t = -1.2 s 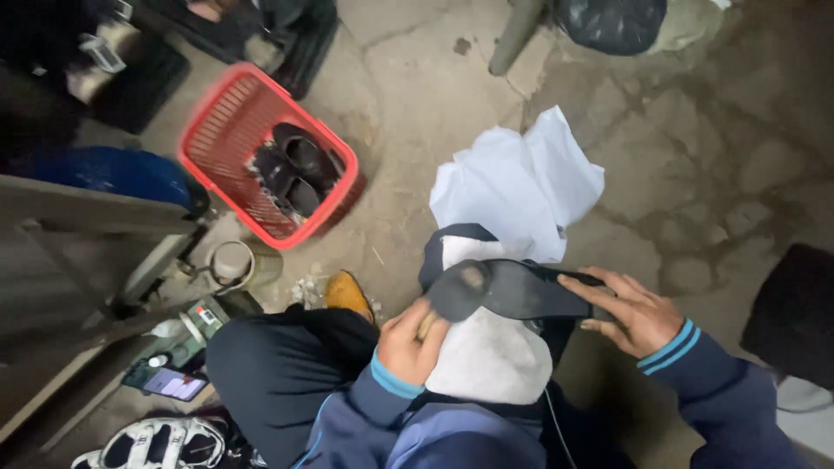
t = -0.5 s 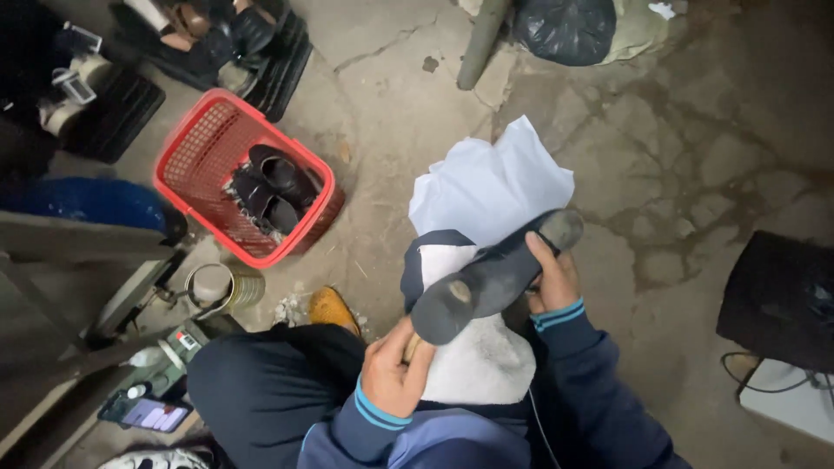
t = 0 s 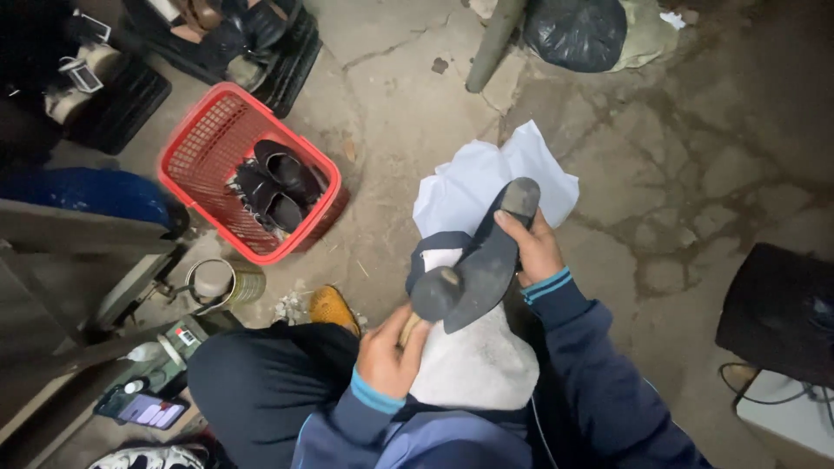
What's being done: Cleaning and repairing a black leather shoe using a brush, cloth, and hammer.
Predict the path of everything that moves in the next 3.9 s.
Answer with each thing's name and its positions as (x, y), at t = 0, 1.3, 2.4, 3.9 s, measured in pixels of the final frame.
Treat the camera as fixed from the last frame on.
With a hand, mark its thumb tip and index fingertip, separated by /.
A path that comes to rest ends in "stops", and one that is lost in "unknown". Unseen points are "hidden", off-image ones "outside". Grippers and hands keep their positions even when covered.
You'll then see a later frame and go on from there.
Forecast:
black leather shoe: (493, 257) (475, 275) (521, 314) (494, 303)
black mallet with wooden handle: (431, 300) (424, 269) (406, 312) (457, 340)
left hand: (424, 323)/(420, 303) (424, 293)/(413, 286) (397, 330)/(400, 317) (444, 361)/(440, 331)
right hand: (502, 211)/(510, 191) (448, 223)/(465, 195) (532, 281)/(517, 266) (558, 279)/(519, 262)

